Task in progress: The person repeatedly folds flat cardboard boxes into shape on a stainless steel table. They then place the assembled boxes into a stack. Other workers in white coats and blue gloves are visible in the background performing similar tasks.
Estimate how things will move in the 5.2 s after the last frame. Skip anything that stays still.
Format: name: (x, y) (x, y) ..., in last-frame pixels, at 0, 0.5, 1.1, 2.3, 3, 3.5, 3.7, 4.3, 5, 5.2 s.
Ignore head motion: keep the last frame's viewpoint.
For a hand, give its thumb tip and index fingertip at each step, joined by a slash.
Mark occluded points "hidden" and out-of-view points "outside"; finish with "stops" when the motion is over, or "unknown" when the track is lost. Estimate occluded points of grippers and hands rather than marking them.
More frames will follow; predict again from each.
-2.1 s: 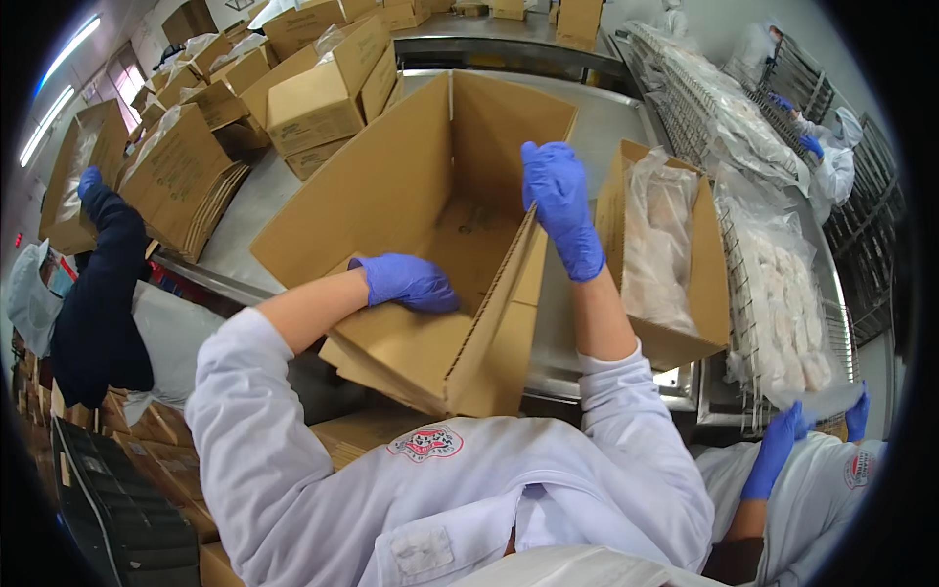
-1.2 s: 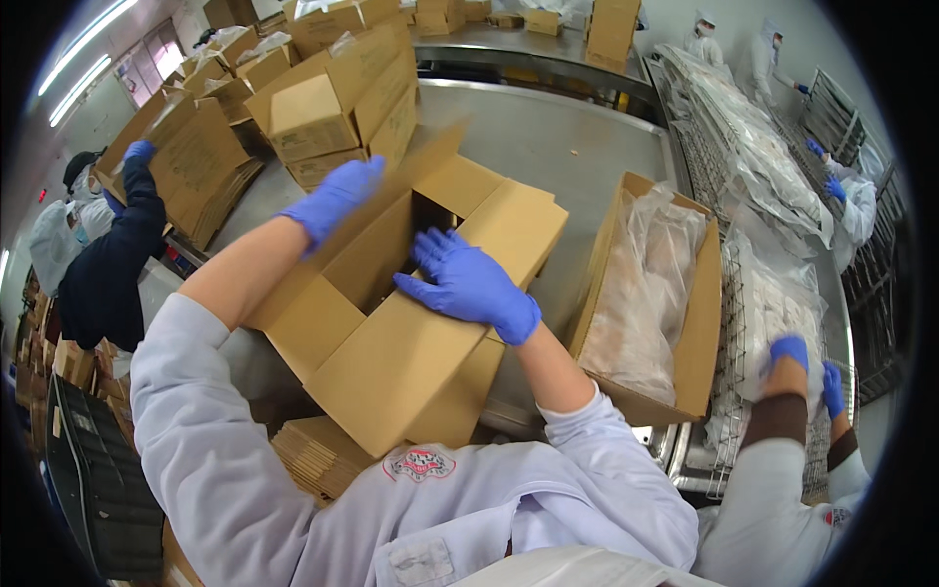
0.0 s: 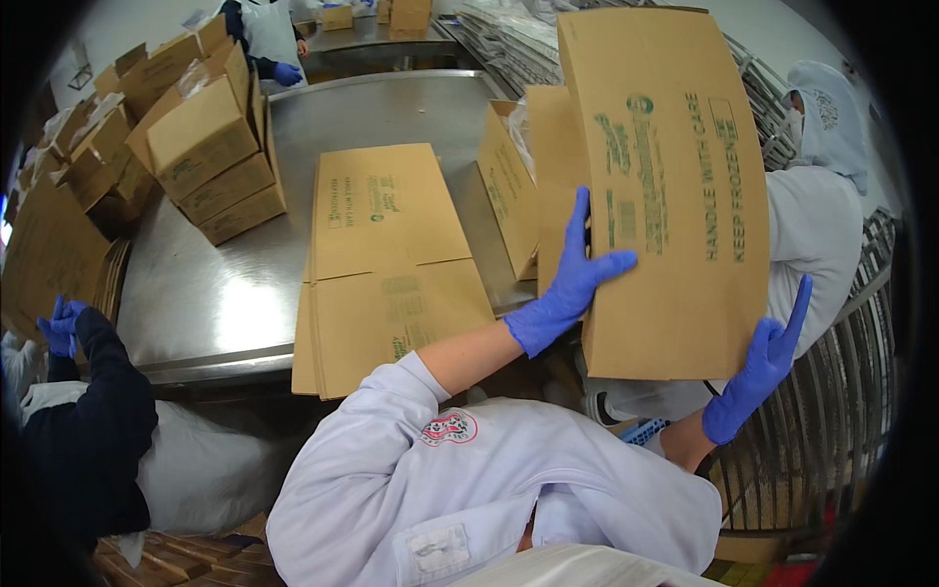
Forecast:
brown cardboard box with green print: (660, 198) (573, 158) (567, 159) (567, 166) stops
brown cardboard box with green print: (396, 264) (396, 264) (396, 264) (383, 266) (386, 233) (364, 221) (343, 221) (342, 236) (328, 259) (316, 246)
left hand: (627, 252)/(588, 192) (569, 255)/(564, 264) (647, 292)/(645, 268) (506, 361)/(498, 321) (455, 345)/(444, 309) (334, 307)/(326, 332) (357, 281)/(346, 296) (330, 162)/(325, 136) (395, 331)/(328, 275) (376, 353)/(316, 289)
right hand: (757, 312)/(787, 284) (536, 154)/(536, 145) (527, 142)/(525, 127) (503, 125)/(523, 92) (449, 261)/(421, 178) (411, 272)/(396, 218) (411, 187)/(428, 183) (337, 184)/(350, 199) (402, 250)/(400, 246) (396, 221)/(377, 222)

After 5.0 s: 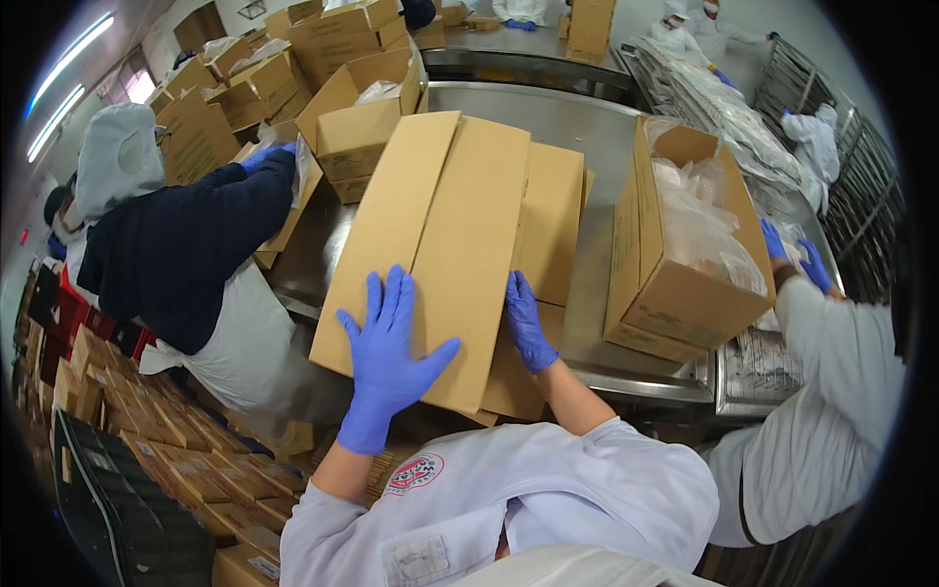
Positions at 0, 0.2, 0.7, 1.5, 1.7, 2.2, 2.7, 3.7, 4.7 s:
brown cardboard box with green print: (428, 257) (413, 244) (798, 212) (721, 193) (724, 186) (724, 192) (725, 212) (714, 213) (714, 213)
brown cardboard box with green print: (546, 242) (546, 242) (546, 242) (546, 242) (546, 242) (546, 242) (546, 242) (468, 286) (451, 230)
left hand: (449, 344)/(406, 274) (420, 356)/(385, 283) (679, 268)/(638, 137) (717, 330)/(677, 213) (717, 294)/(681, 193) (683, 290)/(646, 202) (683, 291)/(649, 203) (515, 353)/(526, 302) (488, 248)/(478, 241)
right hand: (507, 271)/(509, 266) (502, 243)/(488, 238) unknown

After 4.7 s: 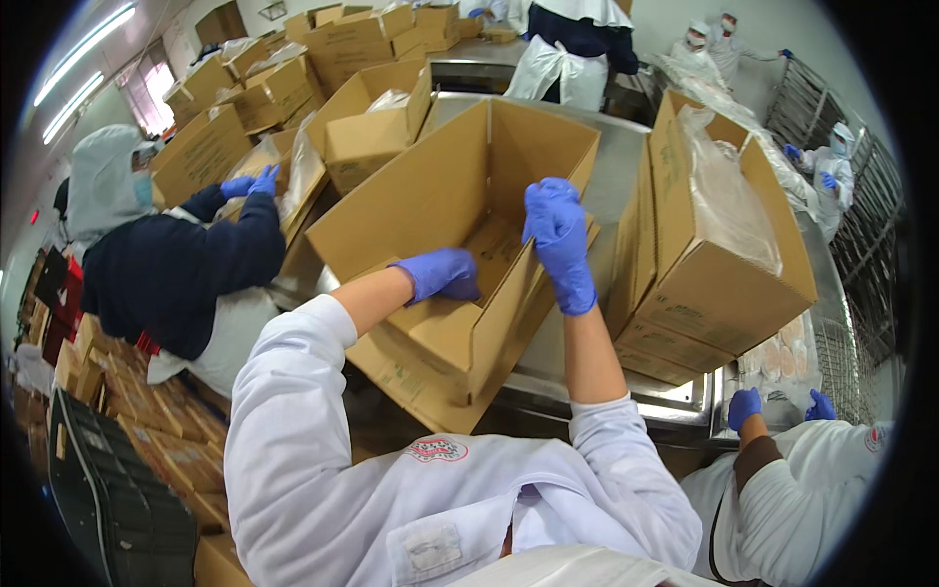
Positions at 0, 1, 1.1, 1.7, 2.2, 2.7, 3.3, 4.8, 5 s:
brown cardboard box with green print: (455, 242) (465, 261) (463, 265) (550, 133) (810, 227) (742, 182) (750, 212) (741, 202) (741, 202)
brown cardboard box with green print: (425, 393) (425, 393) (425, 393) (425, 393) (425, 393) (425, 393) (425, 393) (484, 259) (487, 231)
left hand: (489, 262)/(481, 254) (489, 296)/(449, 240) (486, 303)/(448, 244) (369, 113)/(436, 87) (731, 294)/(724, 330) (727, 277)/(717, 175) (653, 286)/(614, 200) (416, 258)/(433, 247) (445, 245)/(436, 241)
right hand: (525, 194)/(529, 220) (558, 238)/(554, 236) (551, 264)/(543, 263) outside (865, 215)/(859, 131) (714, 77)/(743, 43) (725, 154)/(744, 134) (557, 185)/(565, 202) (557, 183)/(557, 208)

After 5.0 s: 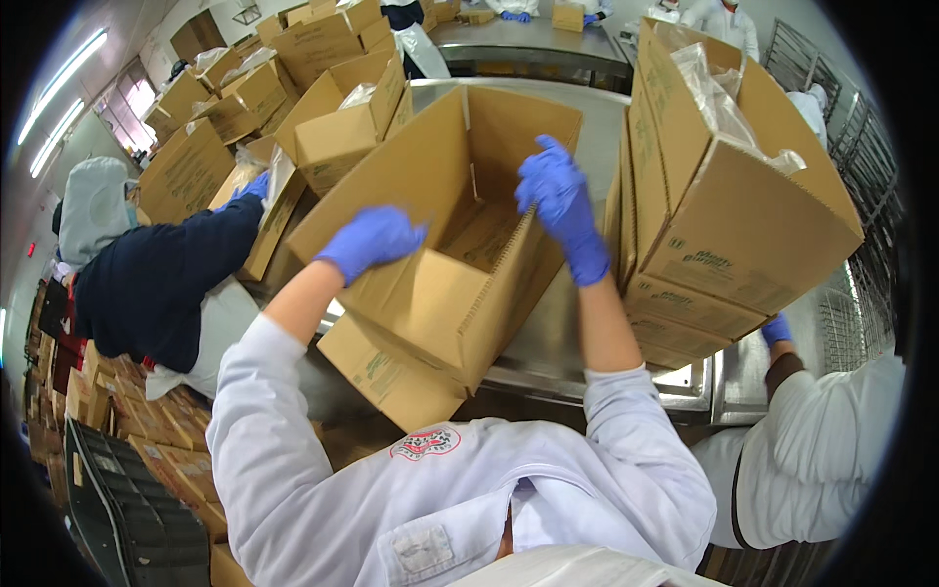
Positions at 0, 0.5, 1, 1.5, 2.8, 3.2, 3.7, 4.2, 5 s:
brown cardboard box with green print: (440, 235) (452, 236) (459, 245) (417, 247) (803, 82) (732, 102) (770, 133) (802, 181) (815, 182)
left hand: (415, 245)/(406, 240) (513, 154)/(531, 132) (477, 243)/(439, 206) (384, 266)/(350, 220) (753, 302)/(756, 273) (779, 214)/(708, 66) (769, 209)/(701, 71) (747, 201)/(698, 83) (749, 189)/(727, 105)
right hand: (518, 172)/(523, 198) (504, 184)/(514, 201) (518, 143)/(522, 128) (510, 262)/(504, 252) unknown

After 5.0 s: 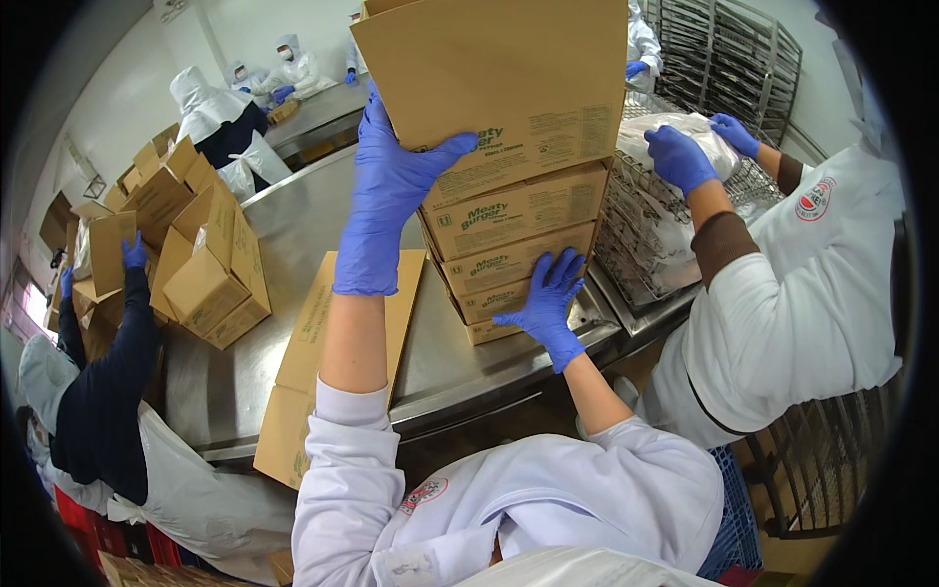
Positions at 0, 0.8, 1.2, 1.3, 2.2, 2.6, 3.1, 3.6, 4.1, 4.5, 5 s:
cardboard box with bagged patties: (496, 330) (496, 330) (496, 330) (496, 330) (426, 195) (426, 172) (344, 148) stops
brown cardboard box with green print: (506, 299) (506, 299) (506, 299) (506, 299) (428, 171) (422, 150) (393, 164) stops
brown cardboard box with green print: (514, 263) (514, 263) (514, 263) (514, 263) (433, 142) (426, 120) (394, 136) stops
brown cardboard box with green print: (516, 211) (516, 211) (516, 211) (516, 211) (433, 112) (420, 92) (386, 108) stops
brown cardboard box with green print: (499, 88) (509, 75) (509, 73) (510, 74) (431, 61) (413, 59) (300, 67) stops
brown cardboard box with green print: (308, 360) (308, 360) (308, 360) (308, 360) (308, 360) (345, 360) (311, 370) (341, 346) (331, 361) (427, 263) (426, 271)
left hand: (470, 139)/(422, 90) (476, 130)/(423, 79) (478, 127)/(415, 72) (481, 135)/(398, 77) (409, 92)/(365, 57) (296, 376)/(263, 374) (265, 380)/(263, 359) (311, 374)/(323, 377) (268, 384)/(340, 348) (391, 313)/(377, 320) (456, 199)/(468, 172)
right hand: (494, 314)/(550, 250) (501, 303)/(557, 249) (495, 315)/(543, 259) (505, 319)/(543, 265) (469, 216)/(480, 164) (438, 175)/(449, 140) (380, 327)/(403, 292) (400, 249)/(389, 238) (341, 307)/(331, 286) (435, 204)/(459, 222) (465, 216)/(475, 226)

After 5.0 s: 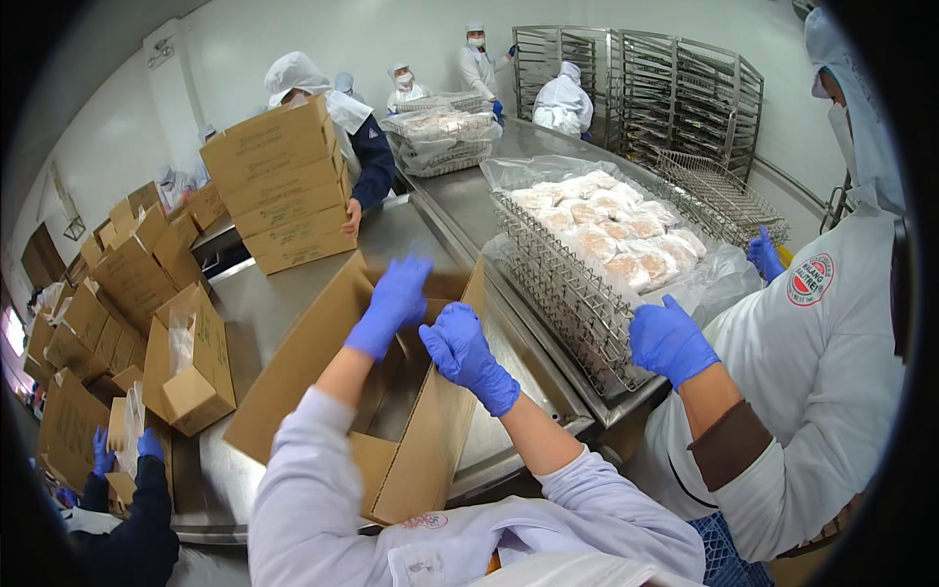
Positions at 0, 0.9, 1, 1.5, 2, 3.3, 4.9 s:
brown cardboard box with green print: (381, 389) (407, 396) (405, 363) (461, 339) (465, 338) (448, 338) (448, 338)
flat brown cardboard box: hidden hidden hidden hidden hidden outside (257, 469)
left hand: (416, 300)/(428, 270) (368, 308)/(347, 299) (338, 269)/(331, 270) (419, 375)/(418, 362) (420, 362)/(394, 337) outside (225, 497)/(227, 466)
right hand: (419, 333)/(431, 342) (452, 333)/(478, 312) (475, 299)/(501, 275) (534, 352)/(535, 344) (431, 418)/(451, 355) (461, 377)/(457, 351) (213, 424)/(195, 403)

